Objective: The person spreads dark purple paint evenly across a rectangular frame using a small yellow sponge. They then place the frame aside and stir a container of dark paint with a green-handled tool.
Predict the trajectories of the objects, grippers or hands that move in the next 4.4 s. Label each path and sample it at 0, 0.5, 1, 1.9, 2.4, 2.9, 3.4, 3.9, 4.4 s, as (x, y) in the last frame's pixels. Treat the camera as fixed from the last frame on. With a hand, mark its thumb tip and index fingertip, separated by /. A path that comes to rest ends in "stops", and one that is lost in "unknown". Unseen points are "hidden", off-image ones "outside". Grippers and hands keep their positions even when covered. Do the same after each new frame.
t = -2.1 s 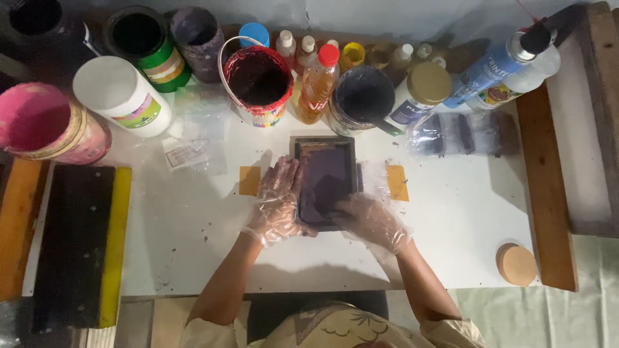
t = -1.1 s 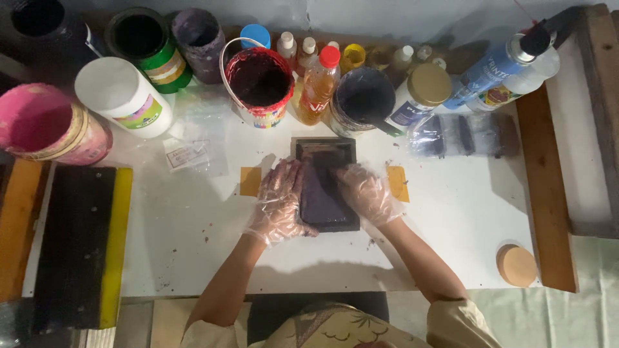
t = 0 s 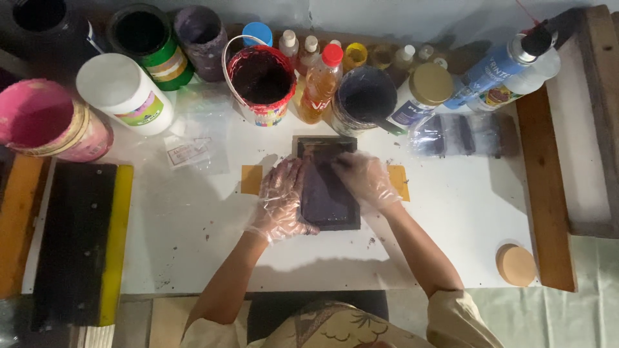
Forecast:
small paint-stained yellow sponge squeegee: (334, 162) (327, 182) (336, 173) (337, 196) (320, 188) (332, 211) (339, 172) (331, 186) (328, 174)
left hand: (314, 207)/(308, 164) (311, 183)/(313, 163) (305, 184)/(316, 161) (307, 182)/(315, 163) (304, 180)/(310, 166) (307, 181)/(313, 163) (319, 232)/(307, 162) stops
right hand: (332, 164)/(334, 160) (330, 195)/(328, 187) (337, 178)/(332, 170) (331, 199)/(329, 195) (322, 193)/(319, 191) (339, 214)/(333, 214) (336, 180)/(327, 174) (341, 191)/(330, 187) (339, 177)/(328, 175)

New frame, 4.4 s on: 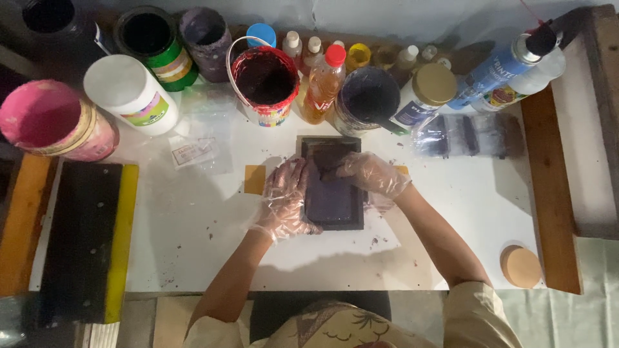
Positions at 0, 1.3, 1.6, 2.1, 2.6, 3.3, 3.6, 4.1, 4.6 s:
small paint-stained yellow sponge squeegee: (329, 174) (341, 155) (336, 167) (333, 197) (337, 187) (344, 161) (341, 181) (348, 214) (331, 213)
left hand: (320, 231)/(309, 161) (318, 232)/(308, 164) (316, 204)/(316, 163) (317, 231)/(307, 164) (301, 180)/(311, 166) (305, 184)/(316, 167) (306, 180)/(314, 166) (316, 230)/(304, 169) (308, 200)/(312, 165)
right hand: (340, 177)/(329, 175) (336, 159)/(340, 157) (330, 160)/(337, 163) (330, 194)/(331, 197) (335, 192)/(332, 185) (341, 171)/(341, 162) (344, 187)/(344, 185) (344, 218)/(343, 211) (327, 211)/(330, 209)

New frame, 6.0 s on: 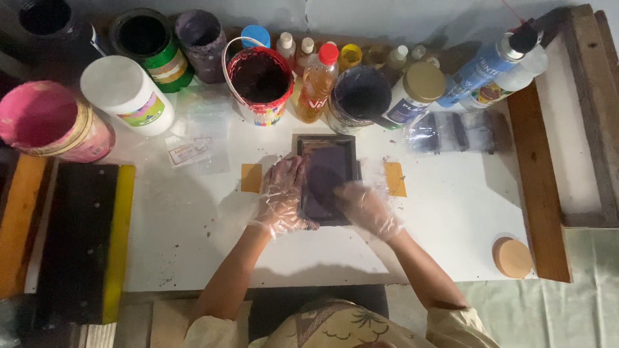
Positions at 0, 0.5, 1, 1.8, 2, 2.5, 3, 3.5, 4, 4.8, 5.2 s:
small paint-stained yellow sponge squeegee: (338, 195) (330, 162) (332, 197) (326, 218) (326, 218) (327, 217) stops
left hand: (304, 177)/(313, 160) (305, 177)/(314, 163) (306, 176)/(313, 160) (305, 172)/(306, 162) (301, 177)/(308, 165) (308, 173)/(307, 162) (319, 217)/(301, 157) (298, 193)/(301, 178) (296, 189)/(298, 176) (292, 181)/(305, 172) (299, 186)/(289, 159)
right hand: (334, 199)/(330, 194) (330, 163)/(338, 154) (338, 198)/(349, 190) (326, 231)/(327, 216) (322, 234)/(326, 221) (324, 230)/(322, 223) (356, 183)/(360, 180) (350, 192)/(360, 191) (348, 192)/(357, 190) (352, 187)/(366, 180) (349, 190)/(365, 182)

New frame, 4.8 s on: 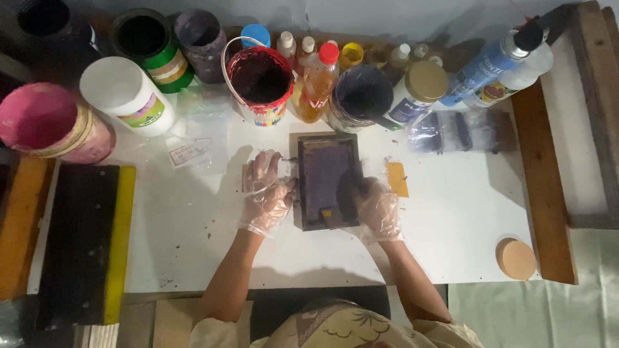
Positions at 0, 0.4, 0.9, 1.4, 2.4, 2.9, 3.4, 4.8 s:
small rectangular screen-printing frame: (330, 182) (332, 183) (337, 183) (376, 188) (281, 191) (287, 178) (290, 176) (289, 170)
small paint-stained yellow sponge squeegee: (331, 217) (331, 217) (331, 217) (331, 217) (331, 217) (331, 217) (331, 217) (294, 205)
left hand: (292, 182)/(305, 174) (300, 187)/(289, 160) (300, 189)/(285, 168) (296, 191)/(298, 179) (260, 194)/(240, 196) (267, 185)/(252, 189) (270, 187)/(255, 191) (286, 202)/(262, 154)
right hand: (353, 187)/(368, 180) (350, 191)/(366, 182) (357, 187)/(364, 185) (393, 199)/(404, 197) (297, 202)/(306, 196) (308, 187)/(315, 180) (307, 183)/(316, 182) (297, 210)/(305, 190)

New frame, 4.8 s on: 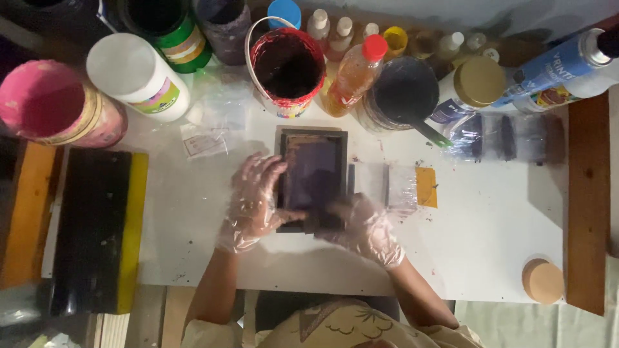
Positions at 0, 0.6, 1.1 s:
small paint-stained yellow sponge squeegee: (316, 220) (316, 213) (327, 157)
left hand: (307, 214)/(284, 161) (296, 236)/(286, 167) (290, 192)/(285, 166)
right hand: (317, 221)/(327, 199) (313, 217)/(320, 204) (318, 156)/(324, 152)

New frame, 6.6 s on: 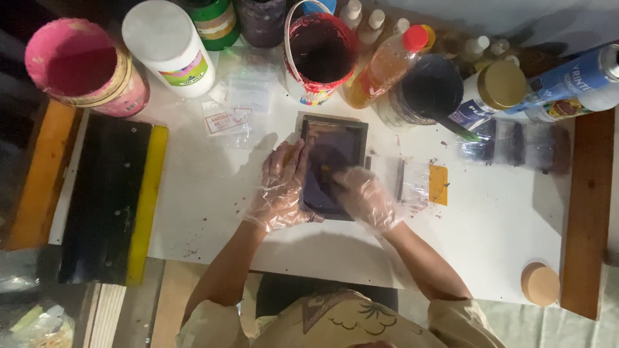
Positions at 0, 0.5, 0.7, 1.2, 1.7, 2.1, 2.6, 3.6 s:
small paint-stained yellow sponge squeegee: (328, 172) (342, 156) (330, 164) (338, 194) (323, 195) (341, 202) (326, 181) (331, 162)
right hand: (337, 185)/(336, 180) (333, 159)/(338, 151) (334, 177)/(336, 172) (333, 200)/(329, 191) (330, 205)/(319, 195) (352, 206)/(336, 208) (341, 179)/(328, 178) (348, 165)/(338, 163)

